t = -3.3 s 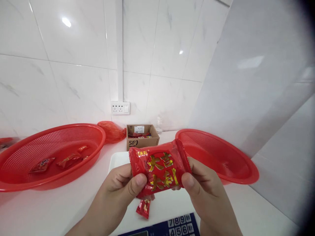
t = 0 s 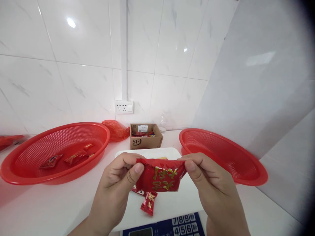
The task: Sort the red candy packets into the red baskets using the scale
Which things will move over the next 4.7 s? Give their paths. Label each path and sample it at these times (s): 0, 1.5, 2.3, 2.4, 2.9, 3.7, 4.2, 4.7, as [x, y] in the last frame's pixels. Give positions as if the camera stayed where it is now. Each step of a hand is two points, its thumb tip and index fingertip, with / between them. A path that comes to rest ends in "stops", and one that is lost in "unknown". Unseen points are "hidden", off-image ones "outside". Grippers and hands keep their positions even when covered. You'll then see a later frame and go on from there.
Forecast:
large red candy packet with gold characters: [160, 175] [162, 176] [160, 174] [162, 176] [158, 176] [150, 182] [155, 161] [161, 177]
left hand: [144, 162]/[142, 168] [159, 180]/[161, 172] [153, 182]/[153, 183] [154, 185]/[152, 185] [143, 165]/[146, 163] [145, 154]/[145, 157] [155, 165]/[161, 160] [153, 164]/[159, 163]
right hand: [185, 158]/[180, 172] [164, 180]/[163, 174] [170, 180]/[171, 176] [172, 179]/[173, 179] [176, 168]/[173, 173] [162, 176]/[171, 190] [167, 167]/[166, 171] [162, 173]/[158, 167]

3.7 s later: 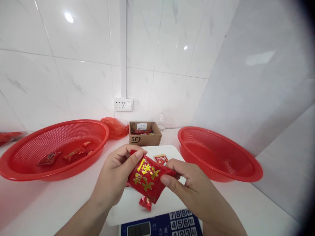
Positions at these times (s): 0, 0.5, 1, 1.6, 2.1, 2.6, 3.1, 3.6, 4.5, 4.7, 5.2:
large red candy packet with gold characters: [148, 176] [153, 156] [159, 171] [164, 166] [165, 171] [163, 170] [165, 165] [164, 158] [160, 174] stops
left hand: [143, 149]/[144, 152] [154, 160]/[159, 155] [152, 159]/[158, 158] [162, 171]/[161, 166] [162, 173]/[160, 169] [148, 158]/[148, 168] [156, 165]/[161, 162] [152, 161]/[151, 160] [149, 164]/[149, 169] [151, 164]/[149, 167] [145, 161]/[145, 169]
right hand: [160, 171]/[168, 184] [165, 162]/[164, 166] [160, 167]/[156, 162] [173, 154]/[171, 164] [176, 155]/[174, 163] [174, 154]/[171, 164] [179, 153]/[173, 154] [168, 159]/[172, 156] [167, 164]/[164, 166] stops

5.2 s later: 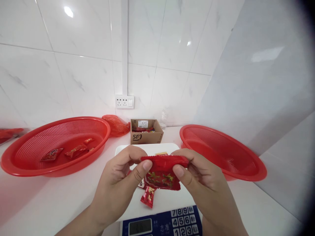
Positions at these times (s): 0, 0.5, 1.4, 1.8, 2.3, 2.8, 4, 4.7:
large red candy packet with gold characters: [163, 172] [163, 174] [166, 175] [169, 180] [165, 173] [165, 166] [166, 159] [168, 157]
left hand: [148, 159]/[148, 168] [151, 160]/[150, 168] [155, 164]/[154, 170] [155, 168]/[156, 174] [158, 172]/[165, 167] [164, 189]/[155, 149] [157, 165]/[152, 142] [154, 167]/[148, 142]
right hand: [172, 161]/[169, 165] [174, 159]/[170, 165] [174, 160]/[172, 164] [169, 167]/[168, 168] [166, 175]/[168, 172] [171, 168]/[160, 155] [169, 165]/[163, 167] [168, 167]/[155, 158]

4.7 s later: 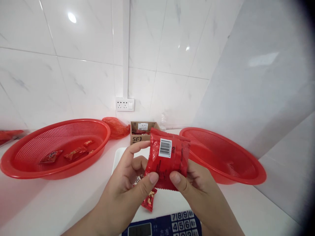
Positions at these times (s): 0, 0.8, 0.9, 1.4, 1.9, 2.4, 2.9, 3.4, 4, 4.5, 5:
large red candy packet with gold characters: [168, 160] [169, 165] [170, 168] [163, 161] [164, 173] [160, 180] [156, 181] [154, 185] [155, 184] [156, 183] [161, 173]
left hand: [154, 170]/[149, 144] [155, 176]/[148, 144] [156, 176]/[148, 143] [150, 160]/[158, 154] [152, 164]/[162, 158] [147, 161]/[161, 163] [147, 159]/[154, 175] [146, 162]/[141, 185] [143, 156]/[144, 181] [146, 158]/[140, 182] [149, 161]/[160, 174]
right hand: [167, 169]/[155, 161] [180, 165]/[165, 146] [184, 161]/[169, 143] [175, 162]/[175, 150] [178, 162]/[163, 158] [171, 171]/[157, 161] [166, 174]/[155, 162] [160, 178]/[150, 163] [164, 174]/[154, 163] [162, 175]/[151, 162] [171, 164]/[159, 156]

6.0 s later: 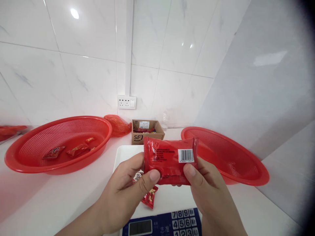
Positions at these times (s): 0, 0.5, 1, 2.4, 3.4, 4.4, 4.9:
large red candy packet with gold characters: [170, 161] [170, 164] [170, 165] [164, 169] [160, 176] [162, 160] [160, 166]
left hand: [159, 167]/[169, 154] [161, 174]/[175, 161] [163, 174]/[176, 160] [155, 176]/[168, 162] [150, 161]/[168, 165] [134, 150]/[144, 155] [144, 155]/[151, 152]
right hand: [182, 160]/[162, 152] [184, 162]/[165, 152] [180, 165]/[164, 154] [172, 171]/[157, 160] [166, 187]/[152, 169] [175, 166]/[173, 147] [192, 163]/[178, 150]

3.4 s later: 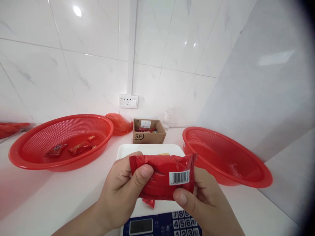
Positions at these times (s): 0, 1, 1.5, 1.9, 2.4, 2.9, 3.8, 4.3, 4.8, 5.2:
large red candy packet with gold characters: [163, 177] [164, 161] [163, 167] [168, 178] [164, 181] [162, 181] [163, 182] [162, 184] [166, 181] [166, 179]
left hand: [153, 161]/[171, 166] [137, 150]/[147, 156] [147, 155]/[153, 152] [163, 171]/[164, 170] [170, 177]/[164, 170] [165, 174]/[161, 177] [165, 172]/[165, 175] [165, 172]/[166, 172] [167, 181]/[171, 156] [167, 182]/[174, 166]
right hand: [169, 188]/[155, 169] [178, 167]/[177, 149] [195, 165]/[181, 151] [178, 167]/[174, 168] [174, 167]/[172, 173] [167, 177]/[166, 176] [171, 172]/[167, 168] [170, 176]/[169, 174] [181, 162]/[179, 163] [178, 161]/[180, 165]

